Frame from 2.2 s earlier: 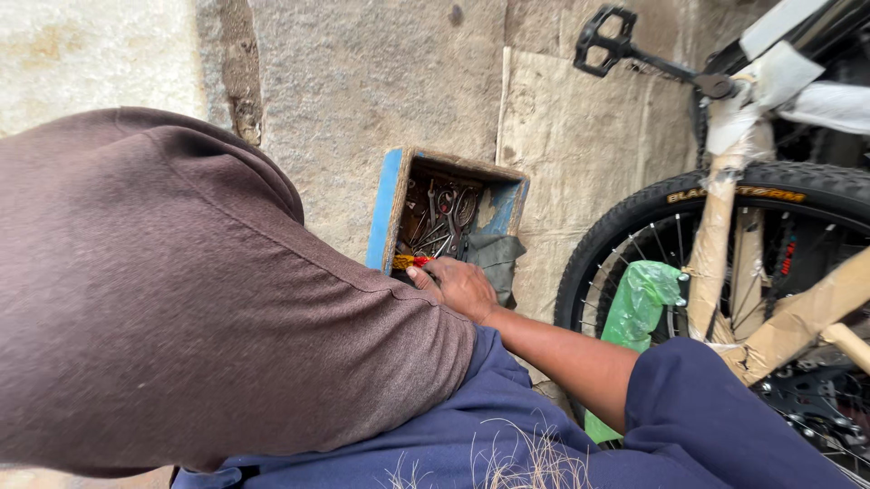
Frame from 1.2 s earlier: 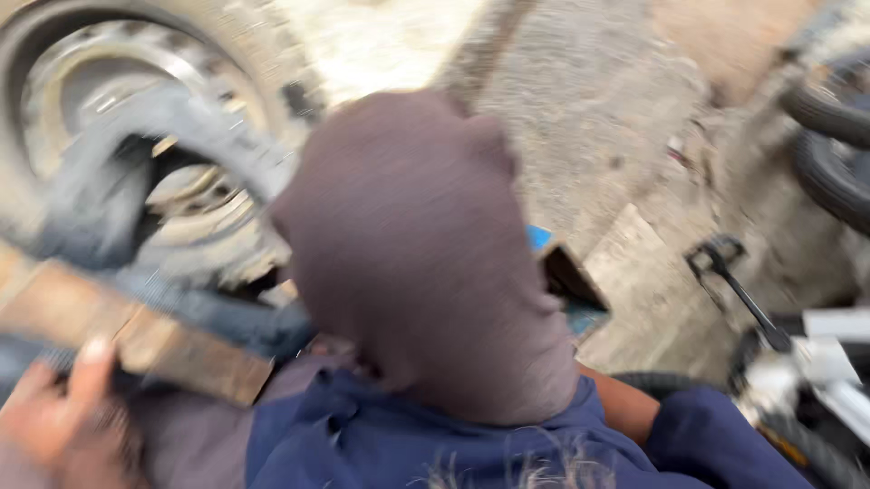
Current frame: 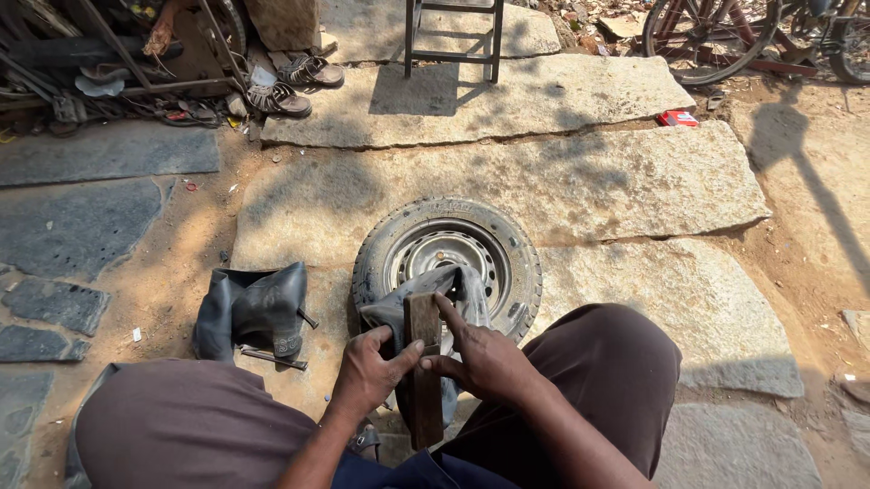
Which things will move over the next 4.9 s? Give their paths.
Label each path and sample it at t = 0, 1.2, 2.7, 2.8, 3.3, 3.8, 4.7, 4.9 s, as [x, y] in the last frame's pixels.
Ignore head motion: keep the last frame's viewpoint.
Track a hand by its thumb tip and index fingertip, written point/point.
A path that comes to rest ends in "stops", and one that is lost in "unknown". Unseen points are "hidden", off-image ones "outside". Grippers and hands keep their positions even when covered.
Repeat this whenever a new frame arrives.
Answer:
wooden sanding block: [426, 369] [628, 392] [423, 291] [394, 296] [438, 352] [431, 333] [426, 359] [443, 392]
grey rubber inner tube: [415, 315] [410, 349] [406, 362] [408, 366] [403, 362] [398, 359] [397, 341] [399, 342]
left hand: [419, 345]/[396, 356] [378, 365]/[382, 397] [397, 406]/[398, 377] [401, 411]/[403, 385] [391, 398]/[390, 365] [382, 407]/[388, 373] [408, 411]/[411, 379] [403, 390]/[404, 361]
right hand: [427, 364]/[444, 286] [613, 350]/[602, 343] [418, 320]/[443, 268] [406, 329]/[425, 275] [407, 347]/[417, 346] [400, 353]/[413, 338] [421, 319]/[450, 284] [426, 356]/[453, 310]

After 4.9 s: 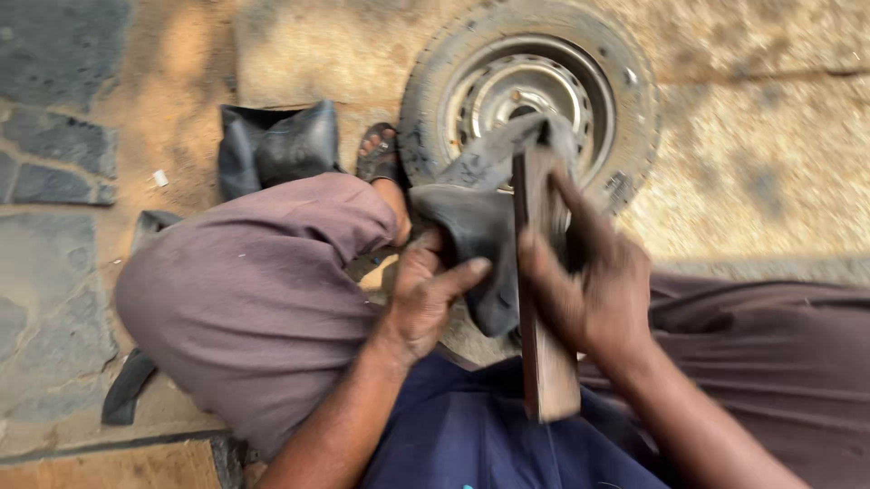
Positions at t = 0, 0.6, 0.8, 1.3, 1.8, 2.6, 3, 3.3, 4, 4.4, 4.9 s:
wooden sanding block: [545, 283] [598, 192] [618, 163] [649, 159] [618, 135] [528, 176] [559, 153] [514, 232] [503, 312] [512, 306] [561, 180]
grey rubber inner tube: [483, 211] [509, 188] [514, 196] [541, 191] [504, 196] [479, 198] [487, 198] [481, 181] [493, 181] [493, 175] [506, 201]
left hand: [489, 272]/[488, 234] [553, 257]/[553, 227] [522, 245]/[510, 223] [536, 245]/[541, 223] [502, 236]/[500, 218] [482, 266]/[489, 243] [479, 269]/[484, 249] [477, 265]/[489, 233] [468, 259]/[471, 237] [475, 266]/[478, 246] [493, 279]/[500, 257]
right hand: [527, 239]/[564, 174] [595, 131]/[608, 120] [626, 128]/[607, 132] [636, 132]/[625, 149] [635, 144]/[633, 158] [513, 172]/[571, 104] [544, 130]/[613, 79] [496, 213]/[544, 138] [489, 253]/[536, 167] [500, 249]/[543, 164] [551, 160]/[605, 111]

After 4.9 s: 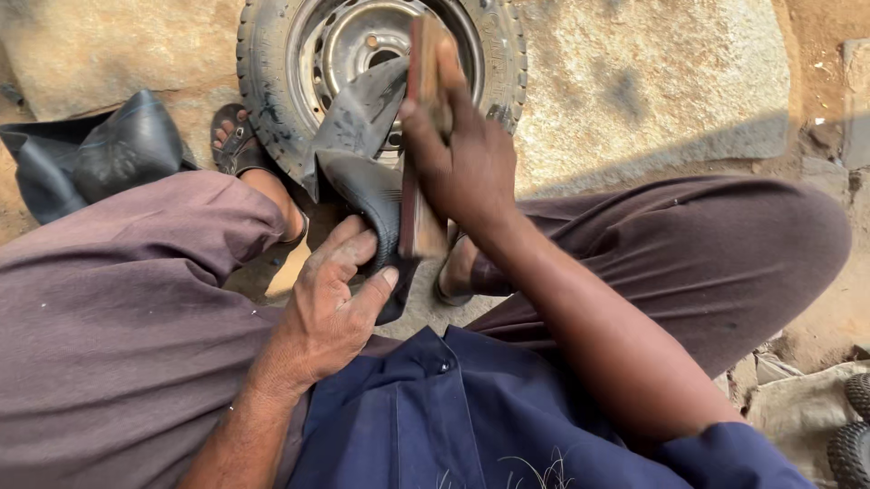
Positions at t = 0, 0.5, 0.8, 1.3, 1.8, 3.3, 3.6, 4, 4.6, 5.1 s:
wooden sanding block: [426, 139] [442, 123] [431, 107] [437, 161] [387, 306] [413, 264] [454, 116] [441, 125] [417, 229] [441, 121]
grey rubber inner tube: [370, 177] [366, 180] [367, 178] [363, 181] [351, 158] [346, 172] [373, 180] [369, 177] [356, 165] [380, 182]
left hand: [379, 264]/[382, 238] [361, 247]/[355, 215] [379, 255]/[370, 217] [359, 246]/[351, 219] [359, 245]/[364, 222] [362, 243]/[365, 223] [373, 242]/[369, 216] [372, 248]/[363, 215] [386, 246]/[373, 204] [397, 256]/[385, 238]
right hand: [405, 119]/[453, 51] [422, 112]/[471, 44] [417, 91]/[467, 22] [417, 145]/[457, 71] [369, 263]/[389, 164] [385, 238]/[408, 145] [433, 114]/[479, 48] [412, 110]/[467, 40] [399, 210]/[423, 124] [418, 121]/[468, 52]

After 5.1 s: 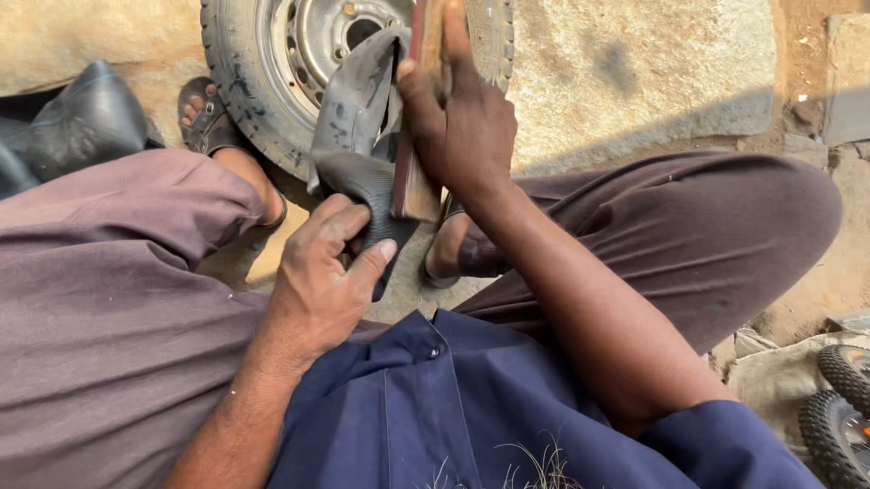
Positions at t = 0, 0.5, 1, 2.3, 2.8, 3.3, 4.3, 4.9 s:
wooden sanding block: [424, 98] [423, 111] [410, 230] [383, 252] [409, 112] [422, 84] [376, 262] [408, 92]
grey rubber inner tube: [360, 163] [344, 158] [334, 152] [333, 114] [355, 153] [356, 157] [361, 118] [346, 163]
left hand: [380, 241]/[367, 222] [349, 221]/[343, 207] [351, 223]/[344, 211] [352, 222]/[344, 191] [365, 236]/[363, 199] [359, 231]/[356, 195] [340, 210]/[340, 200] [342, 213]/[338, 202]
right hand: [399, 97]/[451, 23] [392, 94]/[448, 18] [385, 212]/[406, 112] [361, 223]/[373, 115] [385, 101]/[428, 25] [394, 88]/[448, 20] [349, 204]/[373, 101] [374, 100]/[432, 16]

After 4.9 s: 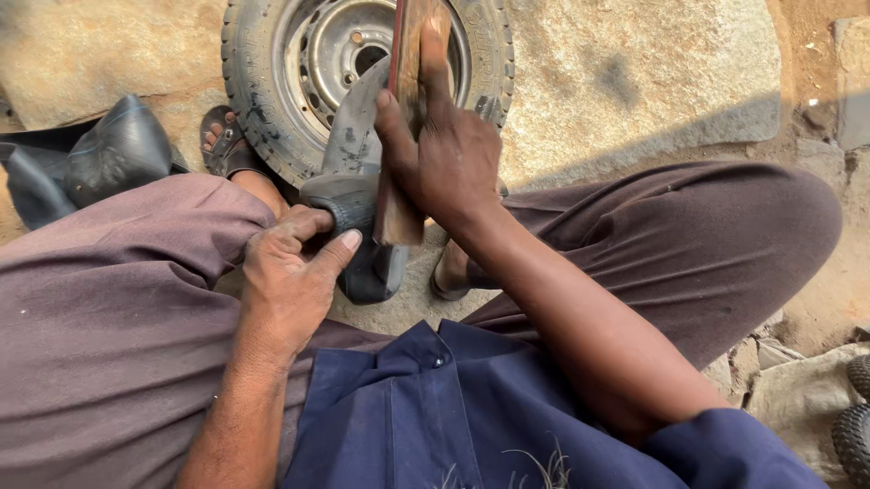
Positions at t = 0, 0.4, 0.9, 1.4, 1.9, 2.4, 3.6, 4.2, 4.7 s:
wooden sanding block: [409, 120] [421, 111] [401, 245] [387, 275] [403, 145] [410, 117] [415, 108] [397, 288] [397, 194]
grey rubber inner tube: [353, 187] [358, 185] [337, 180] [364, 145] [358, 183] [354, 180] [357, 180] [360, 150] [355, 173]
left hand: [350, 235]/[347, 224] [357, 234]/[351, 226] [329, 222]/[330, 213] [345, 225]/[345, 213] [371, 238]/[366, 225] [359, 234]/[359, 224] [366, 243]/[362, 221] [352, 241]/[350, 208] [370, 259]/[367, 225]
right hand: [378, 129]/[430, 49] [388, 120]/[435, 43] [368, 219]/[394, 133] [355, 231]/[367, 135] [377, 135]/[412, 58] [382, 111]/[443, 34] [386, 111]/[438, 39] [366, 231]/[388, 145] [373, 181]/[413, 108]

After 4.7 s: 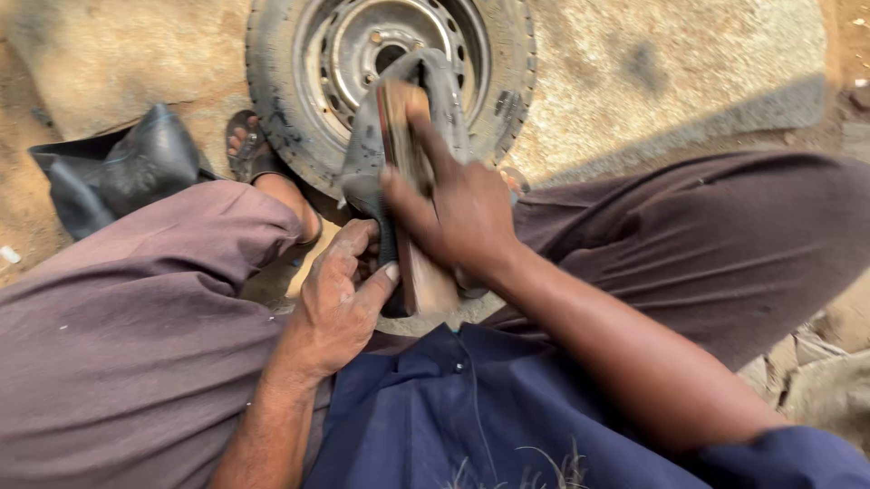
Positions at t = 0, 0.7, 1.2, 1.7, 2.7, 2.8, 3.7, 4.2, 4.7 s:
wooden sanding block: [416, 198] [414, 307] [421, 220] [455, 128] [420, 299] [413, 238] [422, 124] [437, 132] [420, 257]
grey rubber inner tube: [374, 179] [381, 163] [371, 178] [396, 194] [362, 163] [361, 178] [381, 190] [379, 185] [363, 174]
left hand: [390, 265]/[387, 231] [364, 250]/[363, 229] [390, 264]/[381, 234] [404, 275]/[401, 249] [368, 245]/[370, 225] [385, 256]/[381, 245] [396, 256]/[385, 242] [376, 240]/[368, 227] [361, 237]/[358, 221]
right hand: [392, 186]/[430, 110] [380, 193]/[414, 112] [394, 196]/[423, 121] [424, 120]/[475, 62] [382, 244]/[404, 152] [382, 216]/[411, 134] [395, 114]/[447, 37] [404, 118]/[459, 45] [385, 189]/[418, 106]

